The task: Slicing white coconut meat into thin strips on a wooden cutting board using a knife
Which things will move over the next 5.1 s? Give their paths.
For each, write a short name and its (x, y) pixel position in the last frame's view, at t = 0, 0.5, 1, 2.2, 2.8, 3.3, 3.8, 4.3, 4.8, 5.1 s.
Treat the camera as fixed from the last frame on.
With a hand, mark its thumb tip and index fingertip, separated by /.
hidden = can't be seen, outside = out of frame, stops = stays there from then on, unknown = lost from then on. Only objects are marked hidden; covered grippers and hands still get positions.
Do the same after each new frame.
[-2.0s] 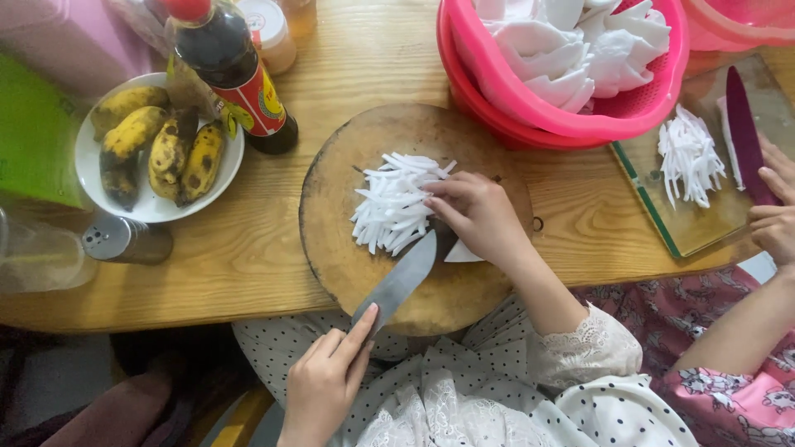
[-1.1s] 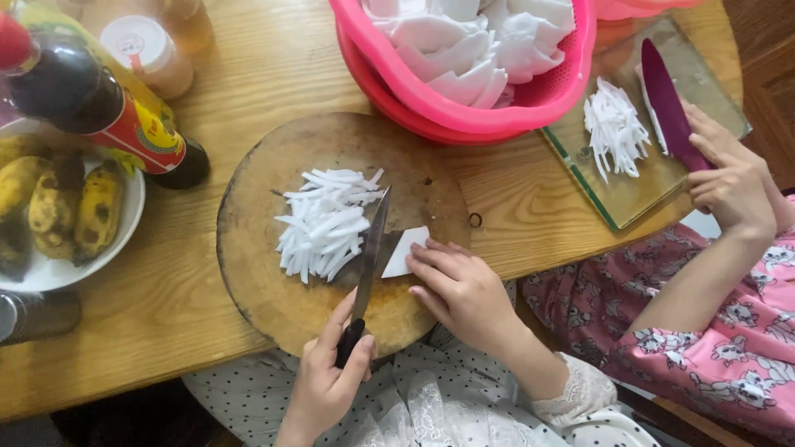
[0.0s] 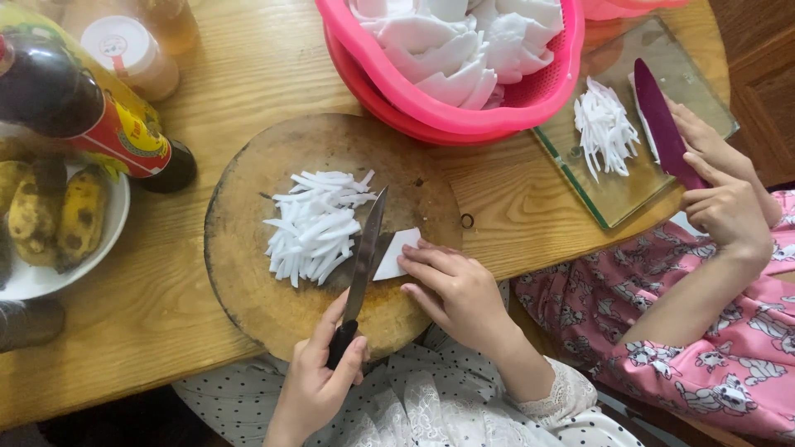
steel knife with black handle: (361, 271) (363, 271) (364, 271) (364, 268) (370, 278) (376, 263) (382, 290) (385, 286) (394, 259) (387, 271)
flat white coconut piece: (397, 253) (397, 253) (397, 253) (397, 252) (400, 250) (398, 250) (406, 237) (408, 233) (414, 232) (416, 229)
left hand: (361, 341)/(352, 290) (361, 343)/(354, 291) (361, 340)/(354, 289) (361, 340)/(354, 288) (358, 344)/(357, 291) (363, 342)/(361, 287) (341, 381)/(384, 312) (336, 382)/(384, 308) (347, 346)/(388, 274) (335, 369)/(383, 293)
right hand: (405, 287)/(399, 262) (405, 286)/(399, 263) (405, 287)/(398, 262) (404, 287)/(399, 260) (401, 288)/(396, 267) (405, 279)/(397, 264) (417, 265)/(396, 266) stops

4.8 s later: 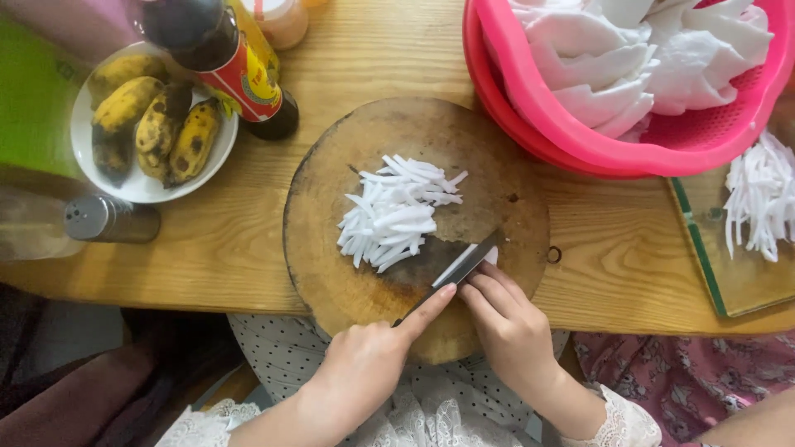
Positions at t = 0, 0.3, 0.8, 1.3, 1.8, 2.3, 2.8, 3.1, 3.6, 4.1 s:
steel knife with black handle: (457, 274) (445, 284) (459, 269) (443, 278) (410, 311) (387, 304) (425, 297) (434, 302) stops
flat white coconut piece: (489, 257) (492, 254) (491, 260) (495, 268) (472, 289) (472, 289) (468, 275) (482, 265) (480, 260) (482, 259)
thin coconut strip: (453, 264) (456, 264) (456, 264) (455, 261) (416, 275) hidden hidden hidden hidden hidden
left hand: (383, 345)/(446, 287) (365, 363)/(435, 305) (380, 341)/(448, 283) (388, 325)/(429, 298) (322, 351)/(387, 328) (339, 376)/(353, 328) (387, 360)/(400, 313) (365, 365)/(419, 325) (360, 377)/(422, 331) (361, 378)/(426, 328)
right hand: (472, 293)/(463, 289) (478, 290)/(461, 285) (469, 292)/(461, 287) (469, 309)/(466, 296) (436, 282)/(436, 273) (461, 230)/(453, 204) (462, 302)/(460, 287) (476, 296)/(464, 294) (476, 295)/(461, 289) (473, 295)/(460, 288)

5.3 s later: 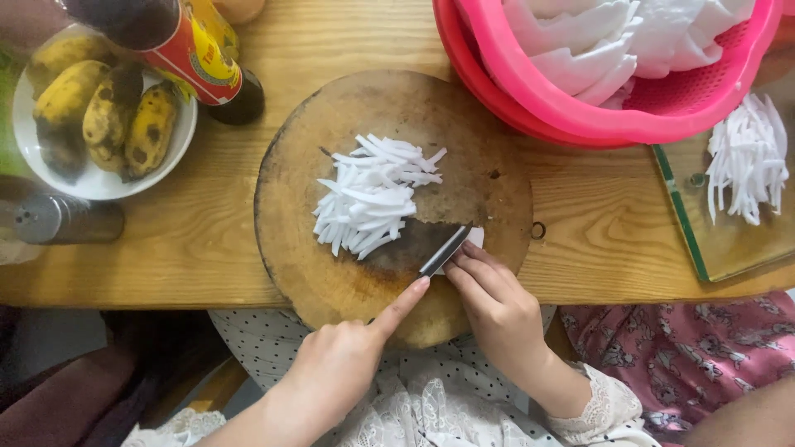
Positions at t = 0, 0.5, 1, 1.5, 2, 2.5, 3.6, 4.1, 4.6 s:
steel knife with black handle: (437, 260) (433, 265) (413, 293) (355, 287) (396, 282) (423, 284) (432, 284) (445, 267) (442, 264)
flat white coconut piece: (472, 240) (478, 240) (473, 258) (473, 258) (461, 255) (480, 240) stops
thin coconut strip: (442, 250) (443, 248) (419, 265) hidden hidden hidden hidden hidden hidden
left hand: (354, 347)/(419, 282) (365, 326)/(436, 286) (316, 334)/(384, 314) (318, 355)/(322, 313) (354, 352)/(367, 301) (351, 351)/(410, 308) (356, 353)/(425, 305) (366, 339)/(435, 282) (366, 334)/(437, 275)
right hand: (460, 272)/(449, 266) (460, 282)/(456, 271) (447, 263)/(447, 259) (425, 200)/(419, 170) (458, 283)/(459, 259) (460, 283)/(455, 274) stops

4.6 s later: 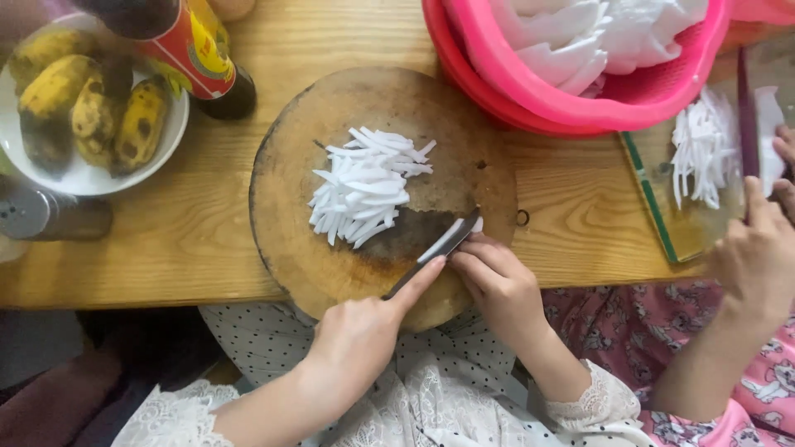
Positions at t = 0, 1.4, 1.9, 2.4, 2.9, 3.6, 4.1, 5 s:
steel knife with black handle: (439, 250) (370, 273) (402, 270) (395, 269) (400, 270) (404, 291) (406, 287) (421, 258)
flat white coconut piece: (477, 226) (462, 248) (446, 254) (455, 260) (444, 261) (422, 244) (424, 239) (447, 242)
left hand: (367, 321)/(434, 260) (340, 344)/(344, 296) (365, 348)/(373, 296) (364, 340)/(369, 288) (370, 340)/(375, 286) (365, 364)/(396, 316) (351, 368)/(405, 313) (362, 335)/(417, 271)
right hand: (459, 263)/(455, 256) (456, 274)/(466, 210) (455, 274)/(445, 228) (474, 270)/(479, 222) (469, 277)/(439, 257) (438, 272)/(432, 264) stops

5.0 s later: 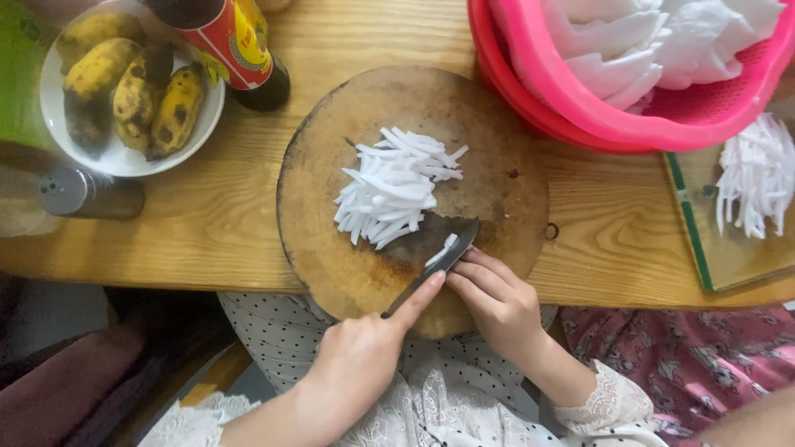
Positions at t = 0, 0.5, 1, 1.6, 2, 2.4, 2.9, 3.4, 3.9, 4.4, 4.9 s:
steel knife with black handle: (439, 264) (422, 265) (427, 293) (432, 283) (447, 263) (435, 271) (406, 292) (398, 312) (284, 277) (289, 280) (424, 275)
flat white coconut piece: (467, 251) (456, 258) (469, 256) (474, 255) (480, 255) (474, 254) (456, 280) (456, 280) (449, 283) (442, 285) (459, 265)
short coconut strip: (441, 251) (428, 246) (426, 243) (426, 243) (426, 243) (426, 243) (426, 243) (426, 243) (412, 226) hidden hidden
short coconut strip: hidden hidden hidden (442, 253) (444, 250) (431, 265) (410, 281) hidden hidden hidden hidden
left hand: (374, 336)/(434, 277) (386, 335)/(405, 286) (358, 365)/(420, 319) (359, 356)/(432, 304) (378, 327)/(445, 272) (391, 333)/(424, 289) (315, 329)/(385, 300) (348, 351)/(364, 322) (296, 335)/(313, 316) (294, 340)/(309, 312) (370, 348)/(398, 302)
right hand: (454, 280)/(450, 277) (457, 284)/(449, 275) (460, 284)/(451, 283) (461, 282)/(452, 283) (459, 277)/(454, 279) (458, 280)/(455, 277) (430, 289)/(423, 260) (418, 218)/(410, 194) (419, 260)/(406, 240) (440, 258)/(425, 241) (443, 299)/(446, 277)

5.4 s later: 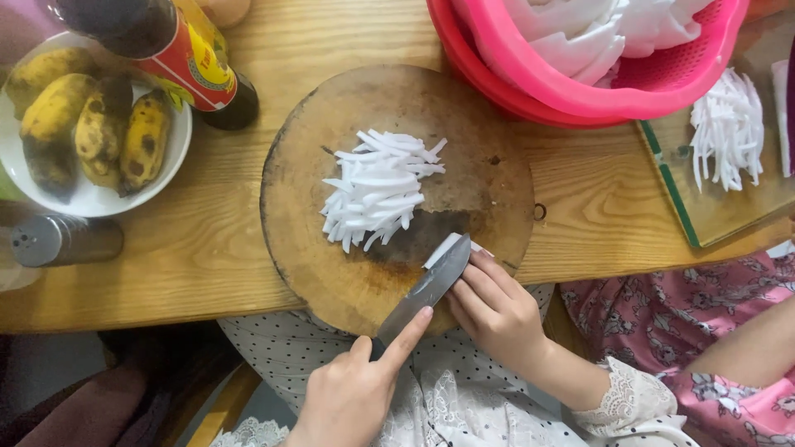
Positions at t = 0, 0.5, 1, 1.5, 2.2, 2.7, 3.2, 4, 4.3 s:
steel knife with black handle: (427, 291) (428, 289) (438, 271) (448, 250) (443, 250) (419, 288) (393, 295) (436, 278) (437, 281)
flat white coconut piece: (473, 248) (472, 244) (476, 246) (482, 239) (484, 238) (473, 248) (461, 259) (479, 237) (478, 235)
short coconut strip: hidden hidden (440, 246) (445, 236) (442, 235) (439, 265) hidden hidden hidden
left hand: (386, 361)/(423, 315) (374, 372)/(428, 314) (398, 340)/(433, 288) (410, 316)/(443, 262) (394, 311)/(446, 263) (348, 325)/(414, 299) (355, 358)/(361, 315) (370, 349)/(427, 301) (372, 356)/(436, 305)
right hand: (449, 286)/(453, 282) (450, 284)/(449, 275) (449, 287)/(448, 274) (448, 287)/(450, 273) (454, 282)/(453, 267) (448, 267)/(449, 242) (419, 190)/(409, 164) (457, 275)/(463, 266) (463, 273)/(464, 267)

